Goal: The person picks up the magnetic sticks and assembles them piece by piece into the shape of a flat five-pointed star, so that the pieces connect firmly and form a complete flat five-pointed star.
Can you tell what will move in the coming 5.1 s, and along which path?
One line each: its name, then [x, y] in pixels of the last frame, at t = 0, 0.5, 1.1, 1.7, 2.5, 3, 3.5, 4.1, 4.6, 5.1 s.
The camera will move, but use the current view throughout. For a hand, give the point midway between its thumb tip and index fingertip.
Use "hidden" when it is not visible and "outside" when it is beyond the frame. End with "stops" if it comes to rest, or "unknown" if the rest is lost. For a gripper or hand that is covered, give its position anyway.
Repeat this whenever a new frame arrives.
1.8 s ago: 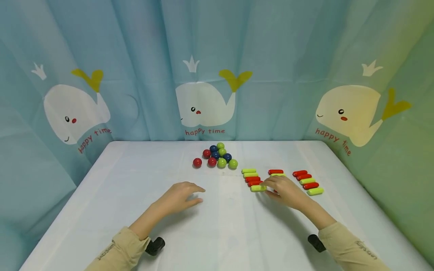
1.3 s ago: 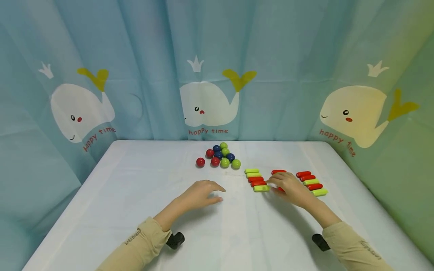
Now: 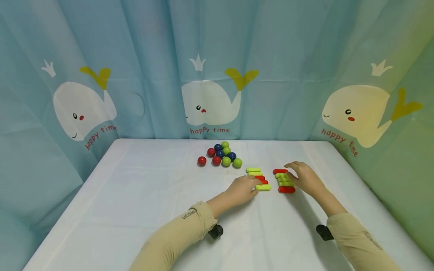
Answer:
yellow-green magnetic stick: [263, 187] [268, 188] [259, 199] [241, 194] [218, 189] [216, 185] [217, 183] [214, 182] [214, 189] [216, 194]
green magnetic ball: [237, 163] [237, 163] [237, 163] [237, 163] [237, 163] [236, 165] [232, 164] [223, 170] [218, 175] [217, 180]
left hand: [268, 189] [272, 189] [265, 201] [251, 196] [228, 191] [227, 186] stops
right hand: [294, 171] [294, 168] [286, 171] [267, 171] [246, 162] [244, 165] [241, 164] [232, 169] [229, 173] [233, 178]

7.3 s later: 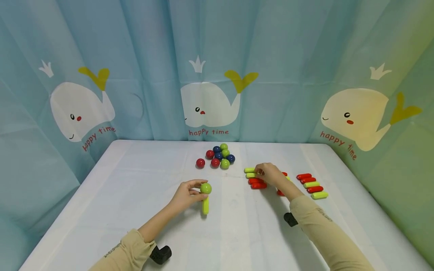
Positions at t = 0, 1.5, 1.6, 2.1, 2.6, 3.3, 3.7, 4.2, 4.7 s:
yellow-green magnetic stick: [205, 205] [212, 200] [212, 199] [212, 200] [217, 204] [214, 205] stops
yellow-green magnetic stick: [252, 175] [237, 176] [235, 176] [223, 177] [216, 181] [214, 182] stops
right hand: [264, 175] [248, 177] [246, 177] [234, 176] [226, 175] [234, 166] stops

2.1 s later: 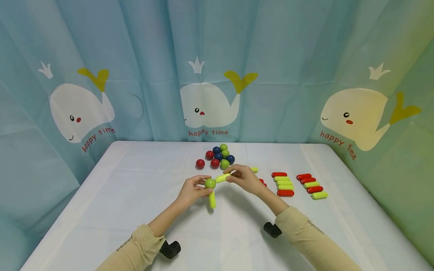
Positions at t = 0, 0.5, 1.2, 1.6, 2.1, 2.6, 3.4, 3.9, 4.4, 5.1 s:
yellow-green magnetic stick: [212, 200] [217, 204] [214, 205] [215, 206] [214, 206] [212, 204] [209, 204] [208, 207] [202, 202] [200, 200]
green magnetic ball: [210, 184] [208, 192] [206, 193] [205, 193] [204, 193] [204, 192] [200, 191] [199, 195] [192, 193] [191, 191]
yellow-green magnetic stick: [222, 178] [216, 181] [214, 181] [212, 182] [212, 181] [211, 180] [208, 181] [205, 185] [199, 184] [197, 182]
green magnetic ball: [224, 164] [224, 164] [224, 165] [224, 165] [225, 166] [225, 170] [216, 171] [211, 174] [205, 175] [203, 174]
left hand: [220, 185] [220, 192] [217, 194] [217, 194] [216, 193] [215, 193] [212, 192] [210, 196] [203, 193] [201, 191]
right hand: [233, 176] [226, 176] [234, 167] [234, 165] [233, 168] [233, 168] [225, 169] [223, 173] [226, 169] [237, 151]

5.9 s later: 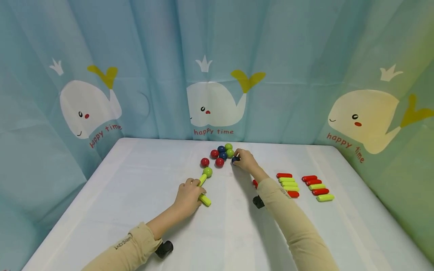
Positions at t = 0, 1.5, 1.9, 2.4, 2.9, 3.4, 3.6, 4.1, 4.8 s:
blue magnetic ball: [235, 160] [221, 188] [217, 196] [217, 200] [217, 203] [213, 208] [212, 207] stops
red magnetic stick: [266, 187] [266, 187] [266, 187] [266, 187] [264, 187] [262, 187] [261, 190] [238, 192] [220, 200]
left hand: [212, 199] [213, 196] [213, 194] [212, 195] [225, 204] [222, 208] [221, 208] stops
right hand: [242, 160] [229, 188] [225, 196] [228, 200] [261, 187] [272, 190] [270, 193] [249, 193] [229, 199]

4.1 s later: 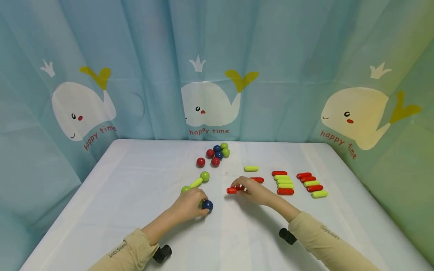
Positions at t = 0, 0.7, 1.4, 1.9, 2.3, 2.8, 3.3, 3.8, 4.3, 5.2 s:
blue magnetic ball: [207, 205] [205, 206] [206, 205] [207, 206] [206, 205] [206, 205] [202, 210] hidden hidden [184, 210]
red magnetic stick: [233, 190] [216, 199] [217, 198] [217, 198] [217, 198] [217, 198] [215, 204] [211, 207] hidden hidden
red magnetic ball: [215, 162] [215, 162] [216, 161] [220, 167] [224, 171] [227, 189] [227, 199] [220, 206] [218, 206] [213, 207]
red magnetic stick: [257, 180] [257, 180] [257, 180] [257, 180] [257, 180] [257, 180] [257, 180] [253, 180] [244, 182] [222, 196]
left hand: [216, 207] [214, 208] [215, 208] [216, 208] [216, 208] [216, 207] [211, 211] [216, 206] [227, 207] [222, 210]
right hand: [244, 191] [225, 197] [226, 163] [226, 167] [230, 172] [234, 187] [236, 196] [258, 178] [251, 186] [226, 178]

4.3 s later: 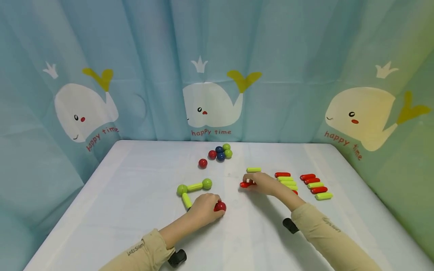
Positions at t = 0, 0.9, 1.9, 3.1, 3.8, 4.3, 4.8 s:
red magnetic stick: [246, 184] [226, 198] stops
red magnetic ball: [203, 163] [203, 163] [213, 168] [232, 186] [234, 192] stops
yellow-green magnetic stick: [254, 170] [254, 170] [254, 170] [254, 170] [254, 170] [251, 170] [234, 171]
left hand: [230, 209] [224, 212] [223, 213] [225, 211] [201, 185] stops
right hand: [254, 187] [228, 179] [220, 171] [239, 185] [244, 183] [261, 170] [242, 172]

